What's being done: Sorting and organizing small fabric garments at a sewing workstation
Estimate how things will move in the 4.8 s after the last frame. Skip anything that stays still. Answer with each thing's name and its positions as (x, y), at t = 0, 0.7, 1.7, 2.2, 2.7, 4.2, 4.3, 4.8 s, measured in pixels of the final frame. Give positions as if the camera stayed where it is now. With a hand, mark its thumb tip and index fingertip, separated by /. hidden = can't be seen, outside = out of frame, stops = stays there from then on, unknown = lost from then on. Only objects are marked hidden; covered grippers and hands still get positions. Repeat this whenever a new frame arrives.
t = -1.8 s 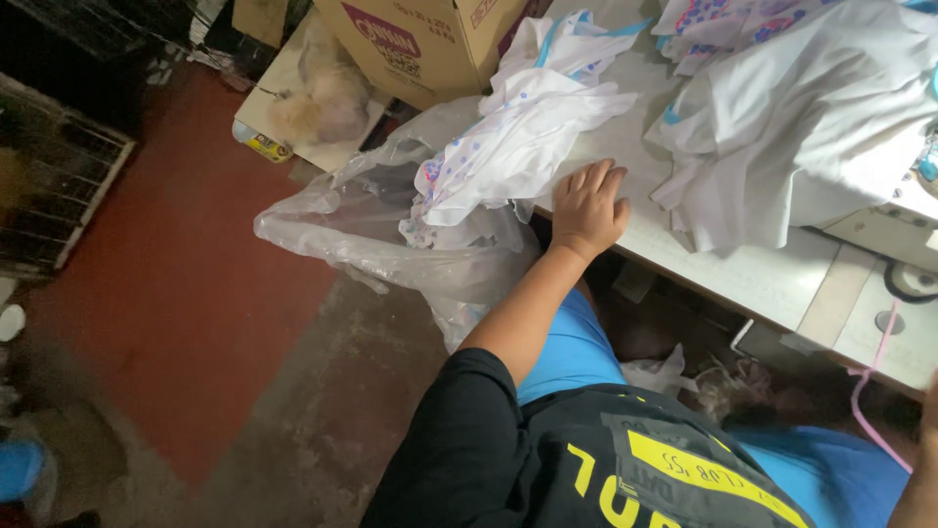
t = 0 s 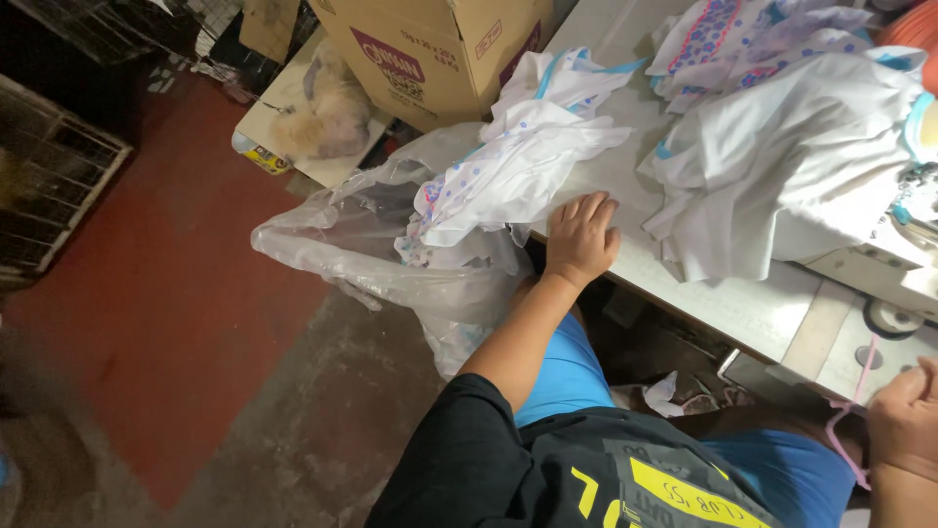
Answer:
white garment piece with blue dots: (663, 393) (620, 358) (699, 370) (839, 279) outside (694, 262) (724, 264) (756, 267)
left hand: (611, 231)/(616, 206) (651, 334)/(647, 340) (674, 351)/(706, 359) (685, 394)/(707, 360) (602, 242)/(615, 233) (760, 126)/(776, 131) (841, 145)/(872, 143) (869, 217)/(874, 218)
right hand: (924, 373)/(920, 355) (920, 381)/(912, 357) (873, 352)/(866, 336) (886, 282)/(899, 278) unknown

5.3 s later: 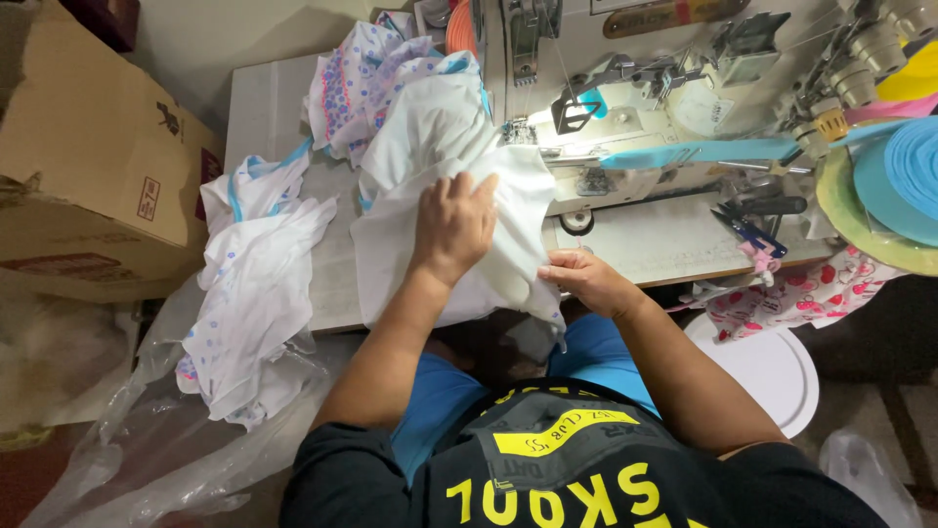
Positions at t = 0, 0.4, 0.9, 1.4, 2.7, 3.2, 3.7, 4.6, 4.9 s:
white garment piece with blue dots: (469, 249) (459, 259) (458, 254) (465, 250) (489, 219) (498, 226) (490, 236) (463, 212) (462, 212)
white garment with blue trim: (428, 129) (428, 129) (428, 129) (428, 129) (418, 108) (435, 110) (428, 105) stops
dark thread snips with pink ribbon: (747, 230) (747, 230) (747, 230) (747, 230) (747, 230) (747, 230) (720, 217) (510, 163) (529, 186)
left hand: (495, 206)/(500, 183) (502, 211)/(501, 181) (498, 197)/(509, 171) (519, 179)/(499, 141) (499, 178)/(489, 144) (492, 176)/(495, 142) (482, 151)/(481, 143) (486, 213)/(483, 201) (494, 244)/(499, 237)
right hand: (539, 273)/(532, 277) (533, 281)/(528, 286) (537, 261)/(531, 265) (559, 250)/(557, 256) (535, 238)/(532, 227) (679, 233)/(683, 229) (729, 226)/(721, 221) (507, 175)/(510, 153) (536, 189)/(533, 178)

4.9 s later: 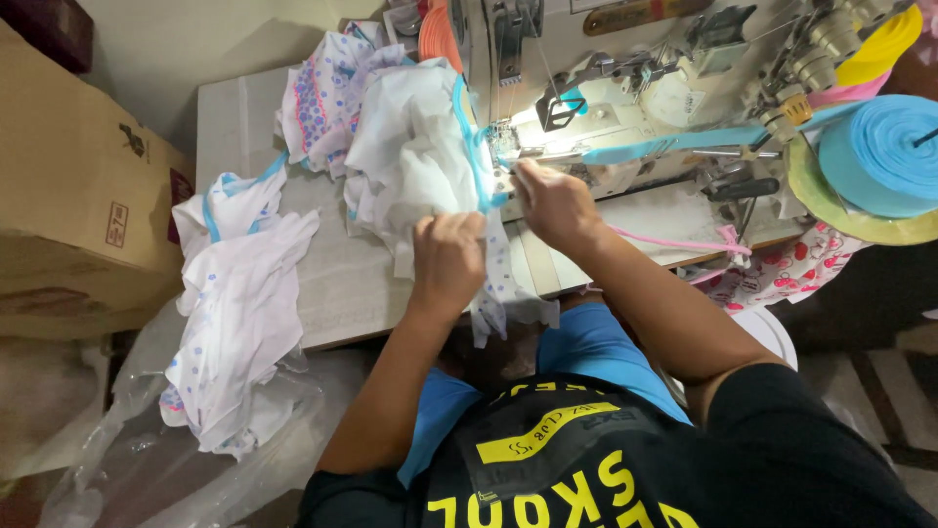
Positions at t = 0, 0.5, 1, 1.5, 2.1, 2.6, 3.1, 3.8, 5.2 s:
white garment piece with blue dots: (447, 213) (464, 217) (438, 267) (446, 279) (449, 316) (440, 310) (440, 273) (506, 283) (514, 282)
white garment with blue trim: (403, 114) (406, 121) (392, 162) (392, 179) (395, 188) stops
dark thread snips with pink ribbon: (513, 182) (514, 258) (500, 234) (479, 238) hidden hidden hidden (556, 225) (542, 254)
short blue binding strip: (484, 188) (493, 259) (474, 297) (481, 292) (471, 312) (466, 313) (464, 278) (507, 244) (513, 235)
left hand: (482, 242)/(486, 236) (454, 214)/(451, 195) (421, 304)/(421, 303) (471, 302)/(457, 288) (460, 368)/(459, 360) (442, 365)/(446, 358) (410, 263)/(404, 218) (505, 265)/(510, 237) (516, 255)/(511, 256)
right hand: (518, 186)/(514, 175) (511, 234)/(497, 239) (498, 242)/(494, 227) (461, 253)/(463, 246) (477, 292)/(473, 292) (465, 307)/(474, 312) (473, 343)/(467, 334) (534, 224)/(526, 215) (525, 258)/(522, 245)

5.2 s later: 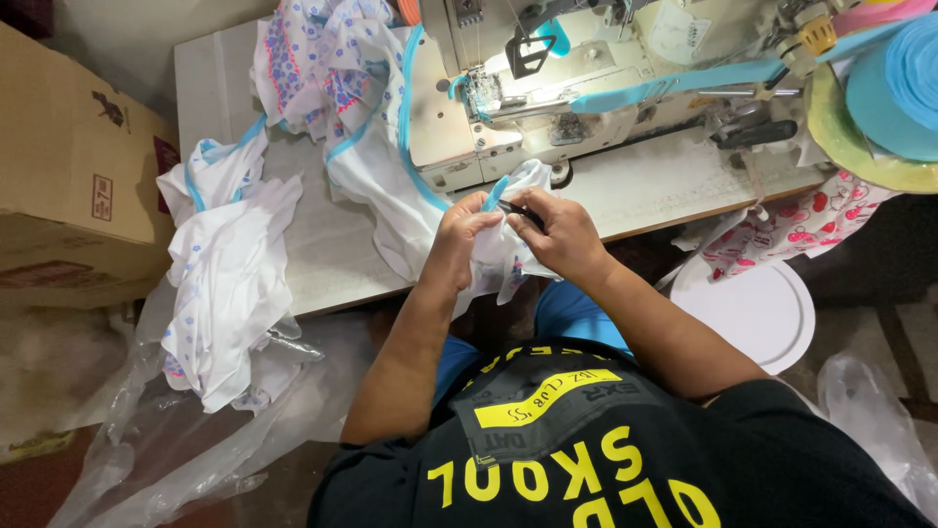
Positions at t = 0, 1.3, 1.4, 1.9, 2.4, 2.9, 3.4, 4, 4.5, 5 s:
short blue binding strip: (497, 192) (490, 198) (490, 198) (488, 199) (488, 201) (487, 204) (485, 208) (487, 215) (491, 210) (493, 208)
left hand: (500, 214)/(496, 215) (493, 219)/(498, 211) (494, 219)/(500, 212) (496, 221)/(499, 217) (496, 221)/(498, 215) (496, 227)/(497, 219) (495, 230)/(498, 222) (495, 238)/(499, 229) (500, 227)/(504, 222) (492, 223)/(496, 224)
right hand: (509, 217)/(506, 203) (505, 219)/(502, 213) (504, 219)/(500, 213) (506, 211)/(502, 207) (503, 219)/(502, 213) (502, 220)/(500, 214) (500, 223)/(497, 216) (504, 223)/(502, 222) stops

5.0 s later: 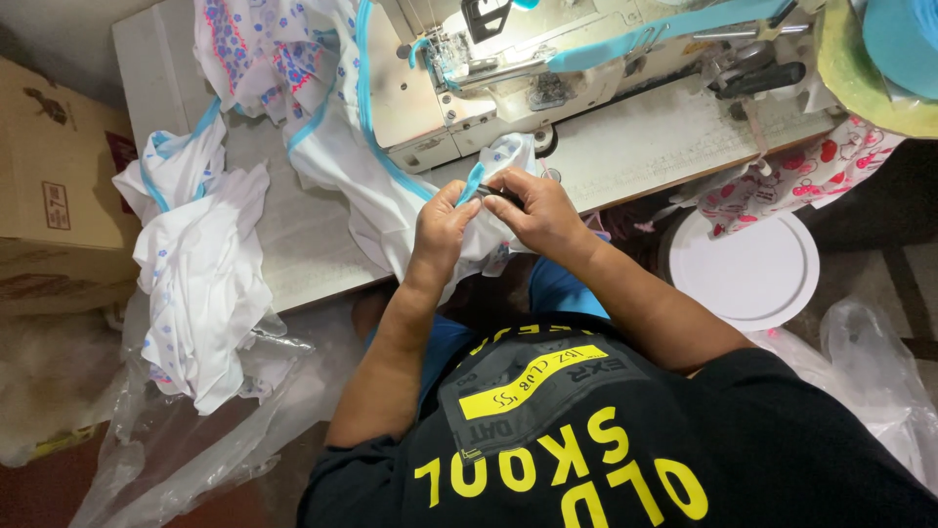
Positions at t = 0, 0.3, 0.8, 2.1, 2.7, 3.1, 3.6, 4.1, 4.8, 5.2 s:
white garment piece with blue dots: (476, 238) (476, 238) (471, 239) (490, 227) (491, 226) (486, 229) (480, 225) (477, 210) (456, 225) (453, 225)
dark thread snips with pink ribbon: (501, 194) (500, 194) (499, 202) (514, 190) (546, 198) (548, 198) (581, 151) (585, 116) (491, 189) (492, 185)
short blue binding strip: (472, 183) (468, 183) (469, 198) (477, 204) (510, 191) (494, 215) (499, 194) (520, 167) (398, 180) (134, 430)
left hand: (473, 200)/(476, 201) (472, 200)/(474, 201) (474, 219)/(478, 213) (471, 225)/(467, 211) (503, 192)/(503, 190) (484, 181)/(486, 192) (333, 244)/(336, 235) (45, 510)/(29, 501) (393, 175)/(409, 179) (14, 525)/(23, 508)
right hand: (487, 198)/(485, 193) (487, 199)/(484, 194) (486, 204)/(484, 202) (497, 189)/(496, 186) (522, 179)/(516, 177) (522, 179)/(516, 178) (562, 139)/(558, 140) (569, 104)/(563, 113) (483, 198)/(490, 193) (486, 192)/(481, 178)

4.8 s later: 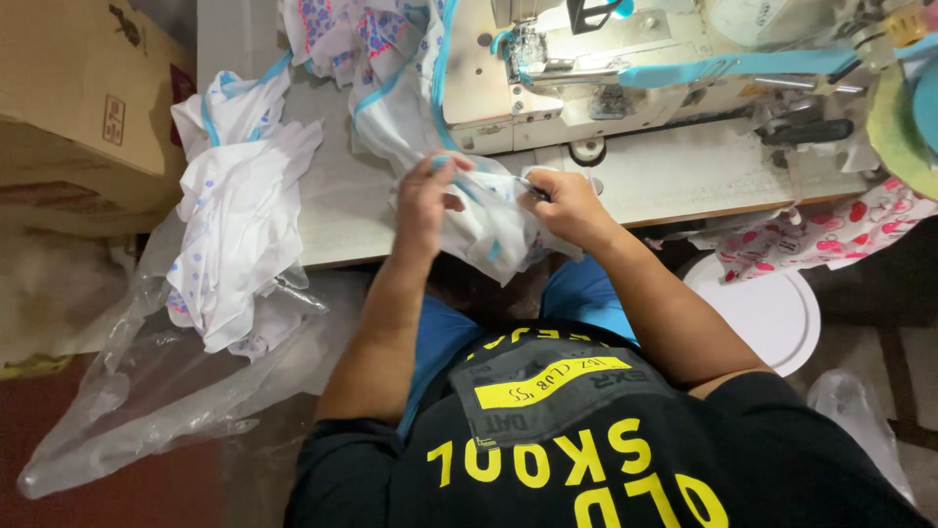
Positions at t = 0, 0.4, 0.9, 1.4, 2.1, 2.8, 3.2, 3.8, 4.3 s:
white garment piece with blue dots: (491, 220) (486, 221) (503, 213) (471, 237) (459, 184) (469, 176) (483, 135) (485, 124) (507, 168)
white garment with blue trim: (403, 100) (403, 100) (403, 100) (403, 100) outside outside stops
dark thread snips with pink ribbon: (535, 191) (535, 187) (647, 158) (679, 175) stops
short blue binding strip: (451, 164) (146, 354) hidden hidden hidden hidden hidden hidden hidden
left hand: (448, 159)/(462, 165) (15, 420)/(27, 406) (371, 343)/(365, 329) (417, 291)/(419, 274) (477, 76)/(478, 72) (519, 107)/(511, 68) (447, 182)/(448, 156) (468, 79)/(458, 43) (466, 233)/(479, 234)
right hand: (522, 199)/(530, 196) (526, 194)/(524, 181) (632, 159)/(646, 143) (477, 204)/(478, 194) (524, 186)/(529, 193) (560, 199)/(556, 205) (555, 198)/(550, 205) (530, 142)/(533, 153) (684, 183)/(680, 169)

